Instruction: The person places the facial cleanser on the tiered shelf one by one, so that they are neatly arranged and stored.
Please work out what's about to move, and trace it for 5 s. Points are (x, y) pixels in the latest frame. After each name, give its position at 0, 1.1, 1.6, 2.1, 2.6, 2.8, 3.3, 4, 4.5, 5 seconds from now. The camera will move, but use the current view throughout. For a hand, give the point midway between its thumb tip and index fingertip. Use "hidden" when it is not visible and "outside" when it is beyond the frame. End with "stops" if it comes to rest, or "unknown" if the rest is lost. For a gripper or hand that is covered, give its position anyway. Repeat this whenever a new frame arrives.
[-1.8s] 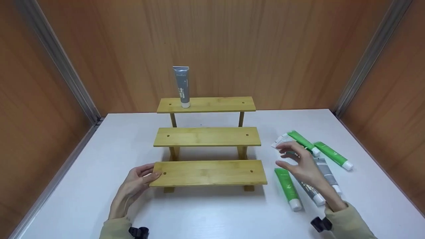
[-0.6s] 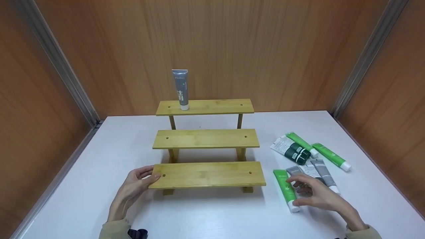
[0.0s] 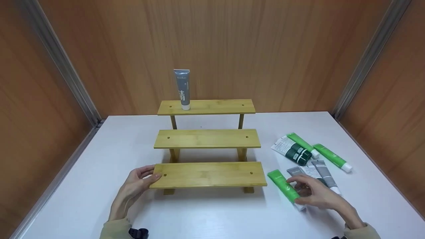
bright green cleanser tube with white cap: (286, 189) (285, 189) (285, 188) (284, 183) (284, 177) (284, 174) (283, 164) (277, 148) (270, 133) (256, 119)
right hand: (286, 192) (282, 190) (282, 190) (285, 185) (284, 180) (283, 178) (281, 169) (273, 152) (264, 138) (251, 123)

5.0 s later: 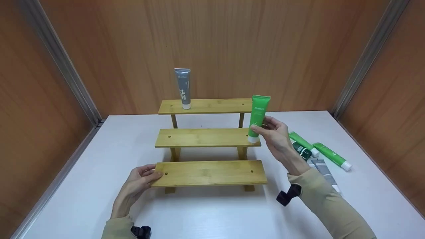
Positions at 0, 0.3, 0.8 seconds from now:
bright green cleanser tube with white cap: (257, 118) (250, 111) (241, 99)
right hand: (251, 122) (245, 115) (235, 105)

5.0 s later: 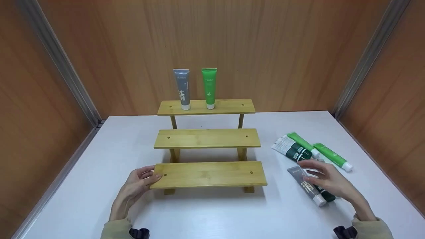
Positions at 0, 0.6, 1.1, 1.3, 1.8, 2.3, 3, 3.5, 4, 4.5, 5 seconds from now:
gray cleanser tube with white cap: (306, 185) (306, 185) (301, 183) (297, 181) (295, 180) (294, 179) (293, 179) (293, 178) (291, 177) (291, 173) (290, 165)
right hand: (297, 171) (306, 188) (300, 186) (296, 184) (293, 180) (293, 179) (292, 180) (292, 180) (291, 178) (291, 174) (290, 167)

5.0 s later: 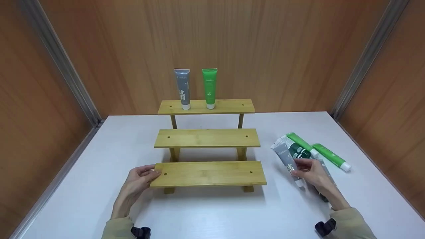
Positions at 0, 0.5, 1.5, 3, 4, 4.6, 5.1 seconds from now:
gray cleanser tube with white cap: (289, 164) (286, 157) (282, 132) (253, 96) (239, 90) (234, 88) (234, 88)
right hand: (289, 167) (284, 160) (278, 136) (248, 100) (236, 94) (233, 91) (232, 91)

